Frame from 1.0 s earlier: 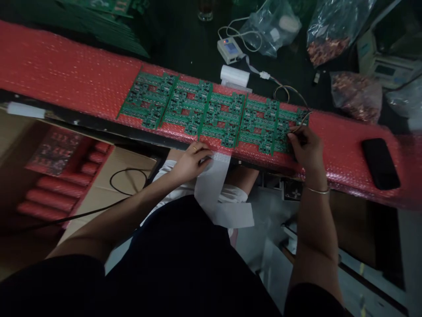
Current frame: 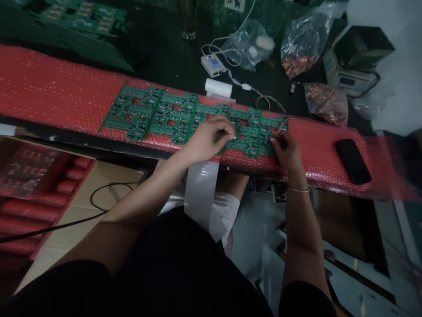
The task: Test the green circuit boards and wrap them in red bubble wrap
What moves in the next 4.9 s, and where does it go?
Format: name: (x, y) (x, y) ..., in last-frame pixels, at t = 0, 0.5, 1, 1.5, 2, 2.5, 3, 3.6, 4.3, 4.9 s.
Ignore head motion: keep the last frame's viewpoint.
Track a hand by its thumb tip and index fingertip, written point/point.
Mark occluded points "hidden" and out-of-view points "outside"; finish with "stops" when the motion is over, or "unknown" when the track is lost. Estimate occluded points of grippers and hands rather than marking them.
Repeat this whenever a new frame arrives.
test probe with thin wires: (278, 134) (278, 131) (278, 132) (271, 106) (258, 102) stops
left hand: (225, 138)/(226, 142) (265, 124)/(267, 129) (265, 124)/(270, 127) (241, 150)/(251, 145) (193, 167)/(202, 164) (196, 169)/(202, 166) (203, 169)/(205, 165) (201, 167)/(204, 169) (251, 114)/(250, 118) unknown
right hand: (273, 137)/(273, 135) (273, 137)/(271, 135) (273, 137)/(271, 134) (269, 107)/(272, 105) (254, 102)/(257, 107) stops

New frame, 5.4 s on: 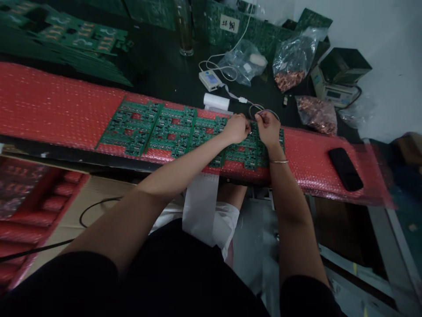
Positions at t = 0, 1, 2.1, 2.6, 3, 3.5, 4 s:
test probe with thin wires: (258, 114) (256, 144) (253, 146) (253, 146) (262, 142) (262, 142) (257, 141)
left hand: (247, 129)/(248, 132) (242, 137)/(253, 130) (206, 181)/(209, 182) (207, 180)/(210, 182) (247, 160)/(249, 164) (247, 159)/(248, 162) (247, 168)/(249, 166)
right hand: (256, 114)/(255, 117) (254, 144)/(254, 147) (250, 150)/(252, 151) (249, 150)/(250, 151) (260, 144)/(259, 147) (260, 144)/(259, 146) (253, 143)/(254, 145)

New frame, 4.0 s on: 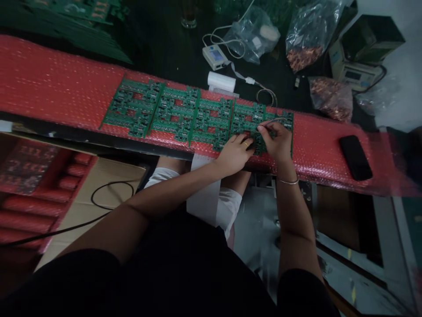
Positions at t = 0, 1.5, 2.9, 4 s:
test probe with thin wires: (263, 124) (247, 124) (255, 120) (227, 93)
left hand: (250, 153)/(252, 152) (212, 165)/(215, 167) (238, 116)/(240, 119) (203, 169)/(208, 161)
right hand: (259, 127)/(259, 129) (244, 128)/(241, 127) (251, 124)/(251, 123) (221, 95)/(226, 101)

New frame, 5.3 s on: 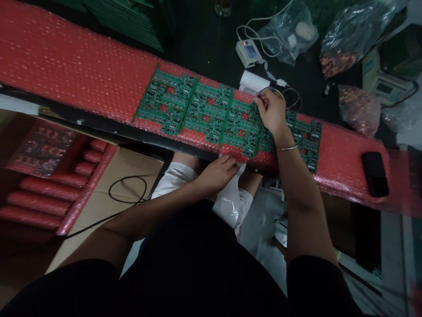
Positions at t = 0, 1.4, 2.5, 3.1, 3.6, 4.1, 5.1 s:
test probe with thin wires: (258, 96) (266, 92) (254, 131) (253, 130) (253, 130) (253, 130) (254, 121)
left hand: (234, 172)/(236, 170) (251, 111)/(250, 114) (231, 141)/(238, 139) (240, 173)/(242, 170) (239, 172)/(242, 173) (243, 151)/(244, 154) (246, 156)/(250, 154)
right hand: (253, 97)/(254, 99) (262, 93)/(258, 95) (250, 134)/(250, 135) (249, 134)/(250, 135) (250, 133)/(250, 135) (249, 133)/(251, 135) (251, 125)/(247, 124)

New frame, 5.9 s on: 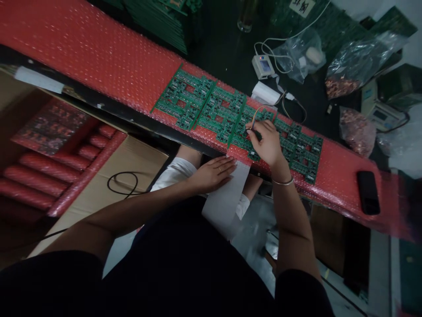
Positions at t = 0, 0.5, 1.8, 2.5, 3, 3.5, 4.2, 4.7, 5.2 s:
test probe with thin wires: (251, 128) (252, 127) (251, 124) (265, 123) (256, 95) (241, 88) stops
left hand: (230, 178)/(237, 169) (224, 173)/(230, 166) (244, 115)/(246, 119) (245, 117)/(251, 115) (242, 139)/(245, 122) (227, 152)/(230, 130) (227, 165)/(230, 163) (226, 156)/(228, 159) (227, 104)/(231, 109)
right hand: (248, 130)/(244, 130) (249, 130)/(245, 127) (249, 130)/(246, 128) (261, 125)/(261, 124) (253, 94)/(253, 92) (236, 88)/(237, 93) stops

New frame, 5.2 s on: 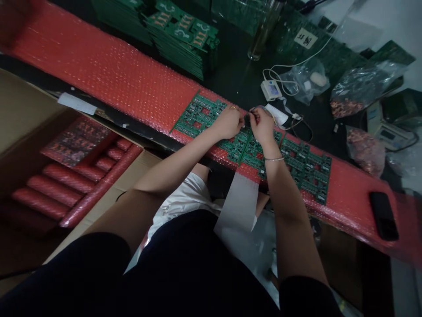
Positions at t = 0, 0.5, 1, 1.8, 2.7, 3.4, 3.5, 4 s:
test probe with thin wires: (252, 111) (252, 111) (251, 111) (240, 139) (241, 138) stops
left hand: (240, 124)/(242, 128) (243, 120)/(242, 123) (238, 130)/(246, 131) (216, 138)/(227, 134) (241, 181)/(243, 183) (231, 151)/(233, 155) (232, 152)/(233, 155) (232, 160)/(236, 157)
right hand: (249, 112)/(248, 114) (250, 114)/(248, 114) (250, 111)/(250, 114) (238, 142)/(237, 145) (238, 141)/(238, 142) (237, 141)/(239, 143) (237, 141)/(239, 142) (237, 137)/(239, 140)

